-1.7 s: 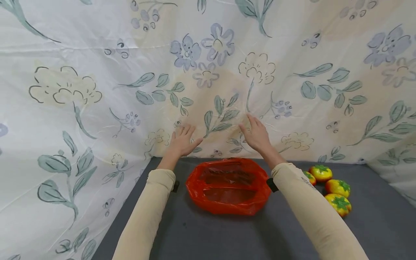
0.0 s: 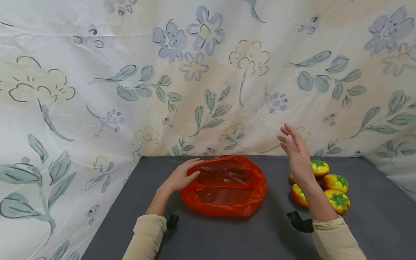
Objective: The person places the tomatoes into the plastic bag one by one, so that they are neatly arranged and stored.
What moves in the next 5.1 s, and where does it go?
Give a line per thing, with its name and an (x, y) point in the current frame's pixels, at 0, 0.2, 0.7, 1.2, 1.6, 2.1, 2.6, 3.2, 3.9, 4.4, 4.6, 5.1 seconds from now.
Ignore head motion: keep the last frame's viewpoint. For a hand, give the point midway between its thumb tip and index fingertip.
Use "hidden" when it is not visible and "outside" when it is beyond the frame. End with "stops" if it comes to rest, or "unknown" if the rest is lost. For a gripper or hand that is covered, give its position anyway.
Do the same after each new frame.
right hand: (287, 130) (296, 130) (314, 131) (329, 132) (337, 133) (350, 139) (355, 141) (356, 150) (365, 160) (368, 166) (366, 168) (358, 172)

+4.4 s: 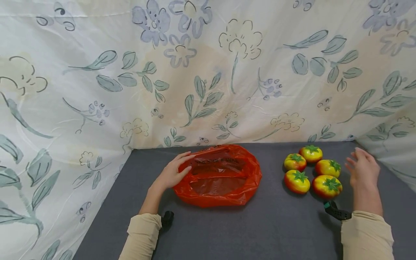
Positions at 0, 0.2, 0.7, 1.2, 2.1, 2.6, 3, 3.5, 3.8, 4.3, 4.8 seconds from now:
red and yellow tomato: (328, 169) (328, 169) (328, 169) (328, 169) (327, 168) (330, 168) (332, 167) (339, 162) (341, 157) (336, 152) (325, 147)
right hand: (361, 149) (358, 152) (351, 155) (343, 157) (333, 162) unknown

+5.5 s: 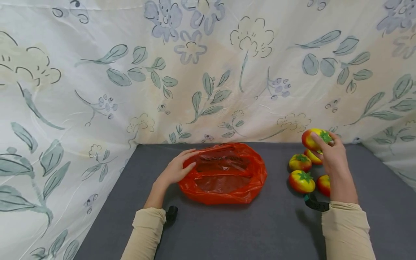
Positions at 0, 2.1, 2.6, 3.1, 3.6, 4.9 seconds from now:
red and yellow tomato: (317, 140) (271, 133) (266, 135) (259, 136) (255, 136) (241, 139)
right hand: (323, 132) (276, 123) (270, 126) (263, 127) (258, 127) (245, 133)

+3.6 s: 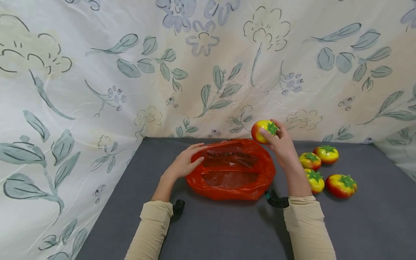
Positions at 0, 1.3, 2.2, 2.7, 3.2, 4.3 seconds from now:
red and yellow tomato: (265, 132) (250, 135) (241, 139) (235, 142) (230, 146) (226, 151)
right hand: (268, 124) (255, 129) (244, 134) (237, 138) (231, 143) (226, 148)

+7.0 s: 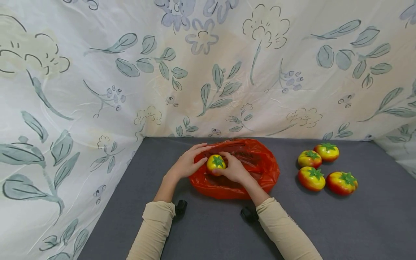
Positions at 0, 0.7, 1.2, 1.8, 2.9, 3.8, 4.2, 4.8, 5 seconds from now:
right hand: (218, 162) (217, 161) (220, 158) (223, 153) (240, 138) (262, 128) (272, 126) (290, 122) (301, 121)

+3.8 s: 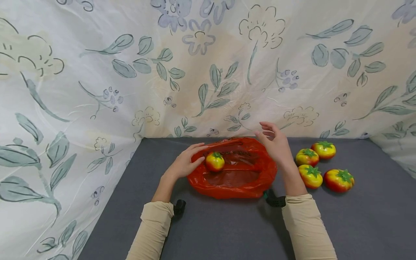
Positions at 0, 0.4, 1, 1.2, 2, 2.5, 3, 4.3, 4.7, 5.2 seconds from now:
right hand: (260, 127) (270, 125) (287, 120) (298, 119) (324, 126) (339, 135) (346, 143) (337, 167) stops

